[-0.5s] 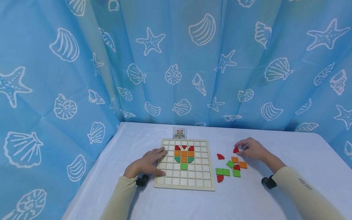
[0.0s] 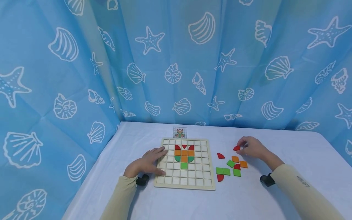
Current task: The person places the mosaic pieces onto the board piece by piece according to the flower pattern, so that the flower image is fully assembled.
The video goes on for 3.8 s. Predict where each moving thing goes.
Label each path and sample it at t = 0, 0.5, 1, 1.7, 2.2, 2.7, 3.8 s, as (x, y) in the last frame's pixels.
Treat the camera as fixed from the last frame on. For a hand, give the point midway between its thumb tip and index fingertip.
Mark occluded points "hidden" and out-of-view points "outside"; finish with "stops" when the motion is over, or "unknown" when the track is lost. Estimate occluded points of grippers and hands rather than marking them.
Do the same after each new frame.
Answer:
red quarter-circle tile: (237, 149) (236, 144) (230, 140) (228, 144) (227, 145) (212, 148) (184, 152)
right hand: (237, 149) (234, 146) (228, 141) (227, 145) (223, 142) (211, 142) (185, 151)

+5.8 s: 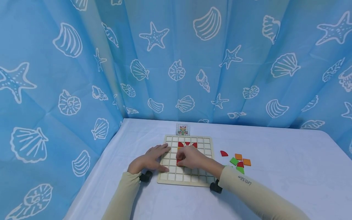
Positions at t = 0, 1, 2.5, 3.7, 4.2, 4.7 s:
green square tile: (223, 168) (223, 168) (223, 156) (221, 156) (225, 147) (212, 146)
red quarter-circle tile: (223, 175) (223, 175) (223, 163) stops
right hand: (179, 160) (215, 153) (222, 154) (219, 155) (220, 145) (210, 143)

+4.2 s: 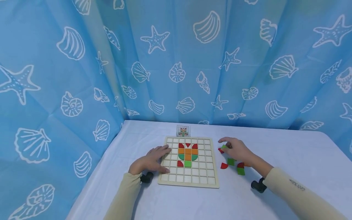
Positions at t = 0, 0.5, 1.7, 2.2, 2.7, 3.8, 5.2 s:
green square tile: (225, 148) (212, 147) (177, 157) (174, 160) (174, 160) (174, 163) (174, 163)
right hand: (220, 146) (210, 144) (178, 153) (176, 155) (175, 156) (174, 156) (220, 148)

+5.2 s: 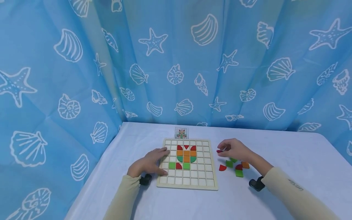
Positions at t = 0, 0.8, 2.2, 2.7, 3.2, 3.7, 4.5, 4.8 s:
red quarter-circle tile: (222, 168) (222, 167) (209, 158) (202, 158) (194, 164) stops
right hand: (218, 150) (219, 166) (207, 158) (201, 157) (195, 160) (194, 163) (195, 160) (206, 152)

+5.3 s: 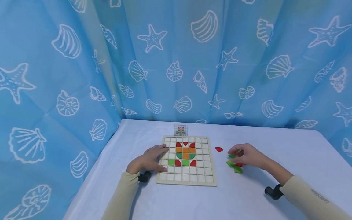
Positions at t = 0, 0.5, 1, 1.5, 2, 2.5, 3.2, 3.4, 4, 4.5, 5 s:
green square tile: (238, 169) (238, 169) (236, 169) (240, 167) (235, 161) (215, 154) (201, 160) (201, 160) (200, 163) stops
right hand: (228, 155) (235, 165) (233, 166) (238, 166) (233, 161) (216, 153) (202, 157) (202, 158) (201, 161) stops

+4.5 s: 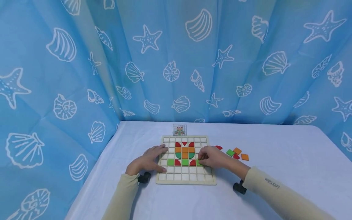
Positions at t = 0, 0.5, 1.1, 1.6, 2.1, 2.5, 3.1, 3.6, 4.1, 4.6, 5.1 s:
green square tile: (228, 161) (228, 161) (228, 161) (227, 160) (227, 160) (227, 159) (212, 152) (195, 157) (186, 162) (185, 167) (185, 170)
right hand: (200, 160) (200, 160) (211, 150) (225, 157) (225, 160) (225, 160) (212, 150) (196, 154) (188, 159) (185, 164) (186, 167)

